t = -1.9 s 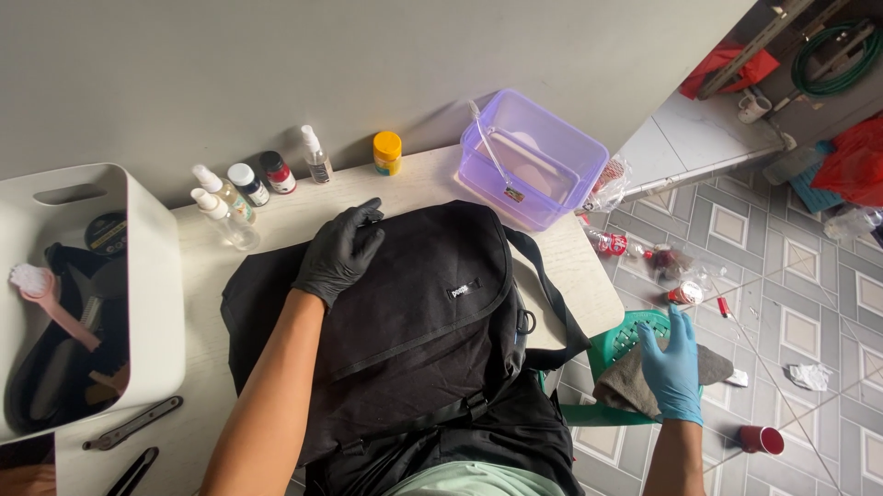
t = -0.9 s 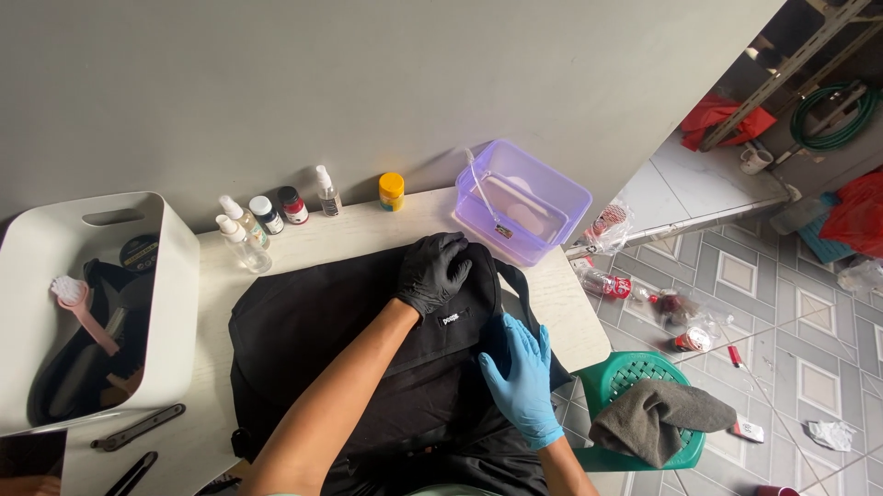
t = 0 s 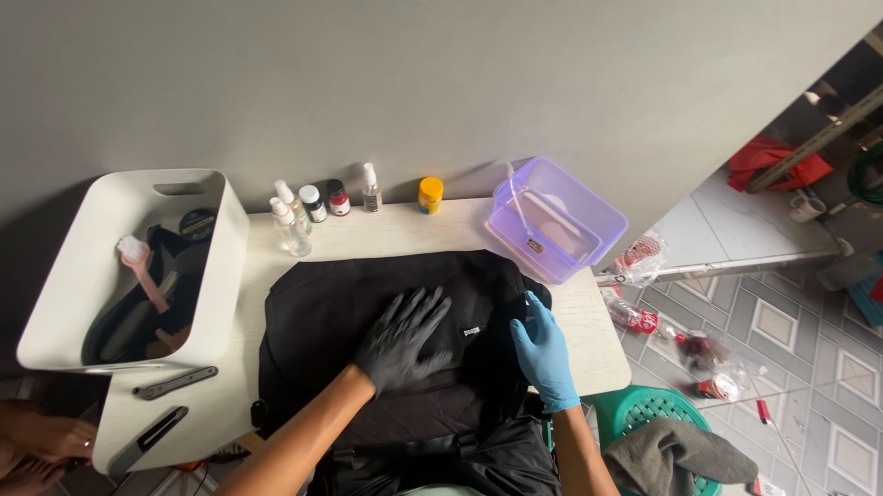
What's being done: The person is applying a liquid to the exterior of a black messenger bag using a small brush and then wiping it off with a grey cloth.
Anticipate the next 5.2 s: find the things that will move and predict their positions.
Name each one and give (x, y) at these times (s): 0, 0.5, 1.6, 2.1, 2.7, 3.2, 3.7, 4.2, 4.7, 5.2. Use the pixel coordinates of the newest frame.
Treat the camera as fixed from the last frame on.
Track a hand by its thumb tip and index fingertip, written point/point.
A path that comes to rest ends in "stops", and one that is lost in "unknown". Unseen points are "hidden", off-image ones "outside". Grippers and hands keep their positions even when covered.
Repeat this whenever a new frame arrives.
black messenger bag: (397, 351) (407, 357) hidden hidden (491, 375) (448, 387) (392, 362) (394, 358) (401, 362) (405, 358)
clear spray bottle with white nozzle: (291, 229) (291, 229) (291, 229) (280, 219) (271, 219) stops
left hand: (448, 350)/(450, 304) (378, 421)/(348, 367) (348, 278)/(326, 262) (308, 229)/(281, 226) (341, 380)/(315, 375) (315, 357)/(294, 356) (305, 259)/(302, 245) (327, 246)/(327, 238) (397, 289)/(364, 290) (377, 260)/(367, 274)

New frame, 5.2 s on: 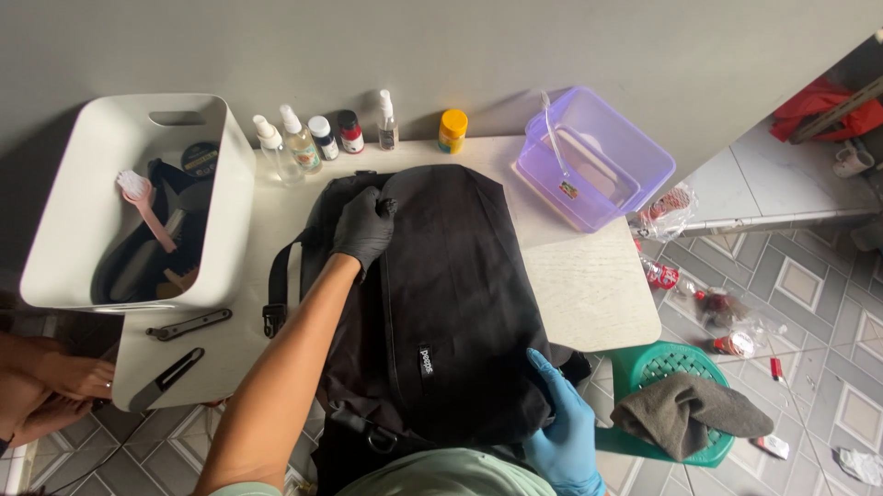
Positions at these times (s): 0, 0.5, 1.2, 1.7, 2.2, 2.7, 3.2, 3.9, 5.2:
black messenger bag: (421, 306) (421, 293) (428, 285) (422, 285) (423, 287) (409, 289) (415, 288) (414, 286) (428, 304)
left hand: (392, 202)/(380, 218) (387, 185)/(384, 195) (393, 193)/(382, 204) (391, 187)/(383, 197) (389, 191)/(382, 201) (482, 339)/(466, 258) (506, 320)/(515, 320) (478, 380)/(449, 372) (415, 225)/(411, 183)
right hand: (529, 398)/(532, 354) (538, 390)/(526, 348) (530, 365)/(530, 347) (561, 412)/(533, 357) (545, 396)/(533, 379) (541, 378)/(534, 375) (557, 376)/(547, 351) (523, 405)/(509, 360) (458, 265)/(479, 217)

